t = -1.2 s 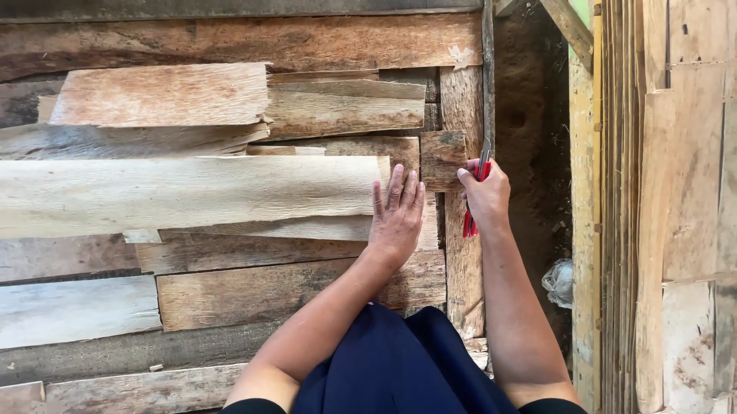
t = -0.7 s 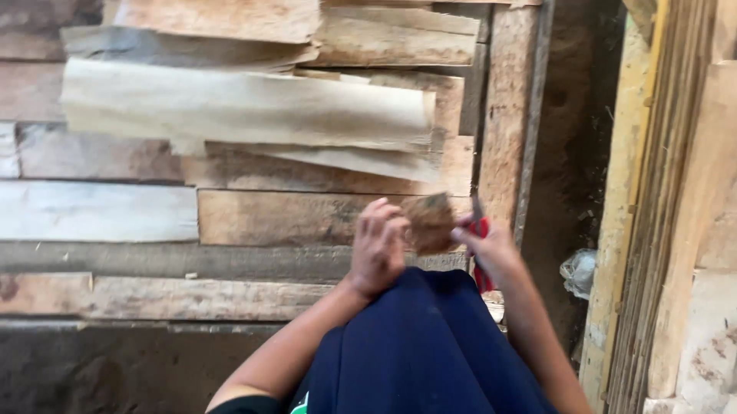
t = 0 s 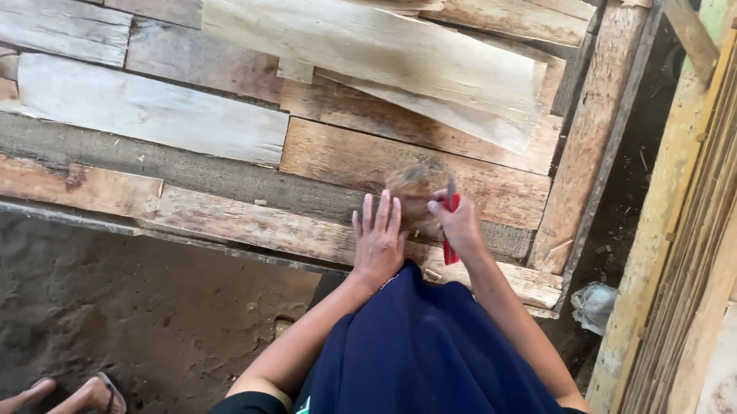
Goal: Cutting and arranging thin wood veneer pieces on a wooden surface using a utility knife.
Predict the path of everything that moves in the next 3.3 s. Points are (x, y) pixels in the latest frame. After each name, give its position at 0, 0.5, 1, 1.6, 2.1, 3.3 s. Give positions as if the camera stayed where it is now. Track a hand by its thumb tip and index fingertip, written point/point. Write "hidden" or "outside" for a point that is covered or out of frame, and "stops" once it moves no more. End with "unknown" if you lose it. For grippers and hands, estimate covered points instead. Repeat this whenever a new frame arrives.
red utility knife: (450, 222) (435, 226) (418, 203) (421, 211) (421, 212) (420, 255)
left hand: (405, 236)/(398, 200) (411, 220)/(411, 183) (406, 221)/(412, 184) (398, 220)/(407, 182) (407, 221)/(410, 185) (411, 219)/(411, 185)
right hand: (428, 207)/(432, 198) (422, 198)/(430, 200) (415, 185)/(421, 187) (418, 185)/(423, 187) (415, 187)/(422, 190) (418, 228)/(422, 232)

